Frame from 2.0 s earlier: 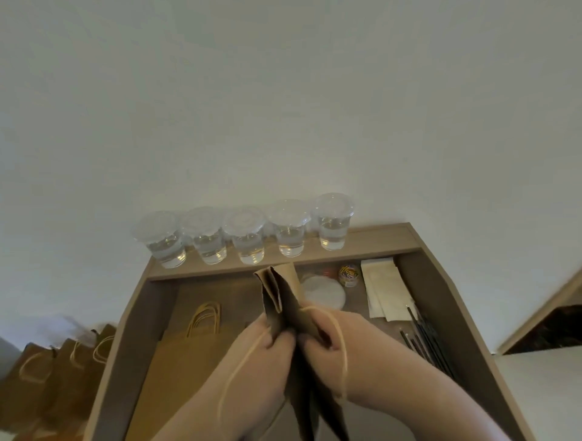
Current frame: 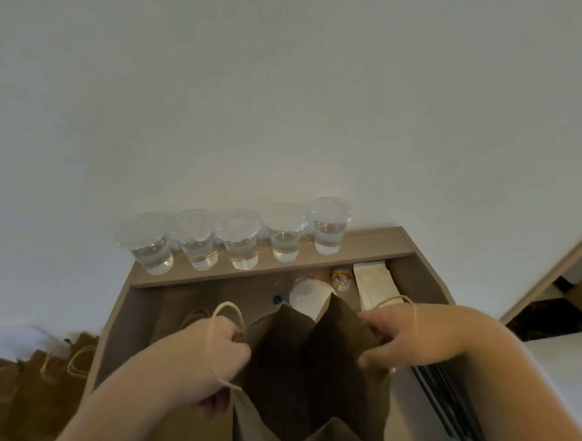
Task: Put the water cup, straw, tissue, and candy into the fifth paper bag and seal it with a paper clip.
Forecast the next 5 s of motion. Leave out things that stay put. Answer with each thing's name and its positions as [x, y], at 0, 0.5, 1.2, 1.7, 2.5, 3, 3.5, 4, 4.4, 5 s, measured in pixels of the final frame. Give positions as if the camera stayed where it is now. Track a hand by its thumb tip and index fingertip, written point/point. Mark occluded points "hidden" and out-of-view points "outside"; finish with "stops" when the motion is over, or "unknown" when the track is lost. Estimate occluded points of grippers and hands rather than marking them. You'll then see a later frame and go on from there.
brown paper bag with handles: [311, 377] [324, 351] [314, 382] [283, 393] [281, 380] [297, 386] [309, 383] [308, 385] [301, 381] [297, 386]
clear lidded water cup: [330, 225] [329, 227] [321, 308] [275, 366] [299, 372] [312, 375] stops
black wrapped straw: hidden hidden hidden hidden hidden hidden [415, 342] [434, 342] [305, 248] [259, 314]
right hand: [363, 358]/[351, 347] [308, 227]/[331, 200] [305, 339]/[303, 259] [271, 403]/[274, 336] [283, 385]/[281, 364] [267, 310]/[275, 328] [407, 363]/[406, 349] [404, 304]/[412, 303] [318, 231]/[311, 224] [282, 307]/[265, 289]

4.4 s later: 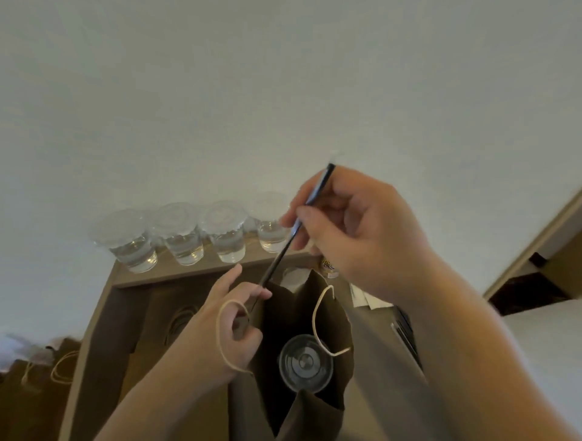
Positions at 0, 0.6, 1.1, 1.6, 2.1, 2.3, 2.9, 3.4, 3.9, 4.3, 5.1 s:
brown paper bag with handles: [296, 368] [292, 373] [300, 359] [304, 353] [301, 389] [301, 383] [293, 390] [294, 391] [294, 375] [303, 349] [309, 343]
black wrapped straw: [293, 233] [249, 304] hidden hidden hidden hidden hidden hidden hidden hidden hidden
white tissue: hidden hidden [363, 276] [363, 274] [268, 313] [283, 366] [316, 320] [288, 347] [313, 360] stops
white tissue: [368, 275] [368, 275] [368, 275] [366, 270] [273, 295] [286, 354] [325, 300] [291, 340] [326, 260] [382, 298] [374, 275]
left hand: [256, 331]/[272, 300] [252, 331]/[269, 283] [257, 332]/[269, 277] [271, 333]/[280, 273] [270, 320]/[281, 296] [275, 343]/[272, 279] [259, 345]/[278, 291] [253, 343]/[273, 289] [260, 332]/[276, 287] [272, 326]/[271, 257] [285, 315]/[276, 254]
right hand: [305, 215]/[298, 207] [273, 296]/[254, 279] [367, 273]/[361, 274] [376, 283]/[374, 283] [319, 265]/[319, 288] [301, 300]/[305, 315] [330, 278]/[337, 279] [260, 359]/[287, 337] [336, 243]/[319, 250] [389, 288]/[376, 290] [362, 320]/[352, 297]

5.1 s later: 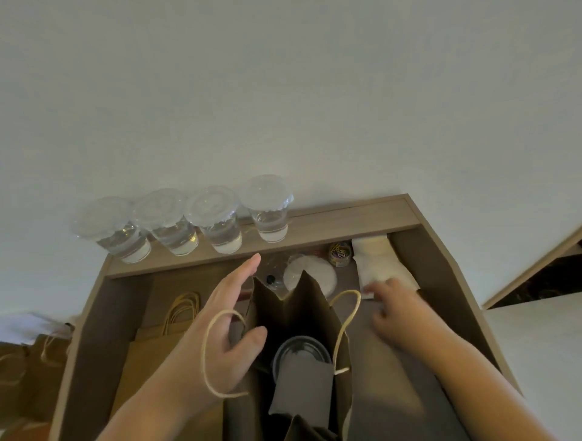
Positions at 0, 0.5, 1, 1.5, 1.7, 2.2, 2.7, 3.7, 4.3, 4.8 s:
brown paper bag with handles: [293, 368] [297, 386] [293, 377] [307, 374] [304, 365] [301, 361] [298, 368] [297, 383] [296, 385] [299, 393]
left hand: [268, 332]/[260, 257] [277, 335]/[248, 261] [257, 410]/[234, 290] [273, 360]/[280, 331] [286, 367]/[293, 313] [279, 340]/[290, 330] [273, 350]/[283, 332] [266, 364]/[277, 341] [265, 364]/[275, 343] [263, 368]/[272, 343]
right hand: [369, 320]/[360, 293] [341, 397]/[339, 372] [360, 360]/[356, 328] [351, 372]/[331, 323] [340, 340]/[327, 327] [331, 320]/[319, 320] [342, 251]/[339, 251] [338, 251]/[339, 254] [346, 250]/[348, 252] [343, 250]/[343, 255]

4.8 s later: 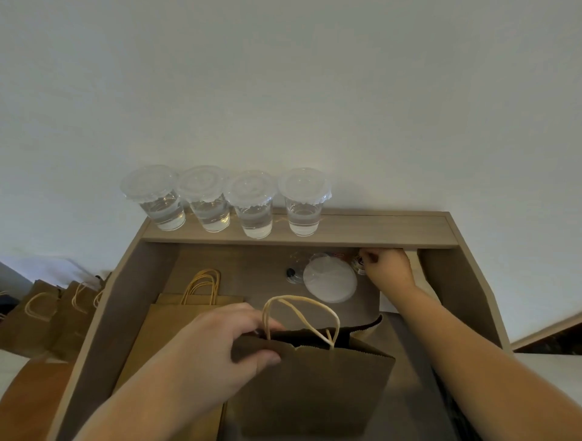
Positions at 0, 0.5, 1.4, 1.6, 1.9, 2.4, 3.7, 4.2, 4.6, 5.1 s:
brown paper bag with handles: [309, 386] [300, 393] [298, 402] [297, 410] [296, 413] [295, 420] [299, 407] [295, 410] [296, 410] [303, 403]
yellow paper clip: hidden [315, 282] [317, 301] hidden hidden hidden [313, 330] hidden hidden hidden
left hand: [277, 354]/[290, 332] [266, 282]/[289, 296] [258, 318]/[300, 314] [277, 434]/[299, 323] [306, 356]/[304, 346] [304, 361]/[304, 356] [306, 347]/[311, 337] [308, 350]/[312, 341] [309, 352]/[313, 345] [309, 352]/[312, 334]
right hand: [369, 257]/[368, 262] [320, 280]/[314, 280] [320, 297]/[321, 299] [316, 314]/[317, 318] [306, 341]/[308, 350] [301, 352]/[300, 360] [316, 329]/[314, 335] [307, 342]/[301, 348] [305, 341]/[303, 340] [312, 319]/[323, 333]

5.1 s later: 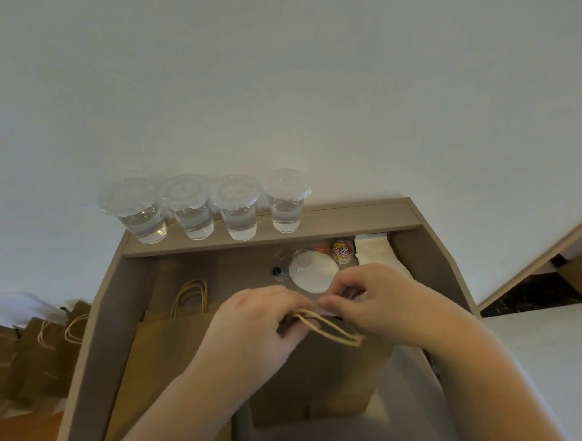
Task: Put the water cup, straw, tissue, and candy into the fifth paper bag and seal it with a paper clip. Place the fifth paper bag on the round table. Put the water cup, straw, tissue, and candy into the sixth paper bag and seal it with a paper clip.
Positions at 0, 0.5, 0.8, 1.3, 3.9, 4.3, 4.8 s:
brown paper bag with handles: [318, 373] [306, 370] [315, 368] [214, 417] [124, 341] stops
brown paper bag with handles: [164, 371] [164, 371] [164, 371] [164, 371] [164, 371] [183, 398] [202, 390]
left hand: [318, 325]/[318, 311] [278, 323]/[275, 308] [283, 327]/[275, 313] unknown
right hand: [316, 297]/[326, 309] [373, 353]/[341, 313] [356, 308]/[343, 302] unknown

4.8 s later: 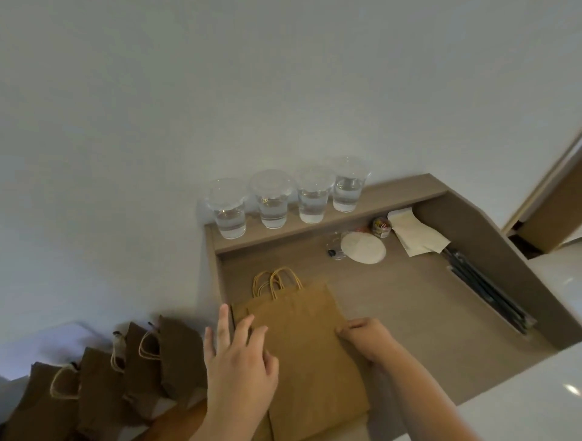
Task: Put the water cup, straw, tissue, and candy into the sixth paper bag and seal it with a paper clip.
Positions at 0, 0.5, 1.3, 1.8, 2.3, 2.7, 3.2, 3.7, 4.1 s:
brown paper bag with handles: [307, 359] [369, 295] [434, 266] [443, 251] [426, 250] [440, 263] [430, 282] [408, 290] [398, 286]
left hand: [270, 358]/[268, 338] [330, 281]/[340, 293] [460, 237]/[473, 263] [467, 241]/[461, 242] [480, 226]/[443, 219] [443, 258]/[457, 234] [404, 260]/[393, 236] [373, 274]/[382, 275] [367, 276]/[373, 274]
right hand: [334, 332]/[337, 339] [386, 289]/[387, 285] [456, 237]/[437, 243] [491, 239]/[430, 209] [452, 271]/[423, 212] [471, 276]/[430, 232] [474, 278]/[449, 260] [472, 275]/[442, 267] [447, 217]/[416, 210]

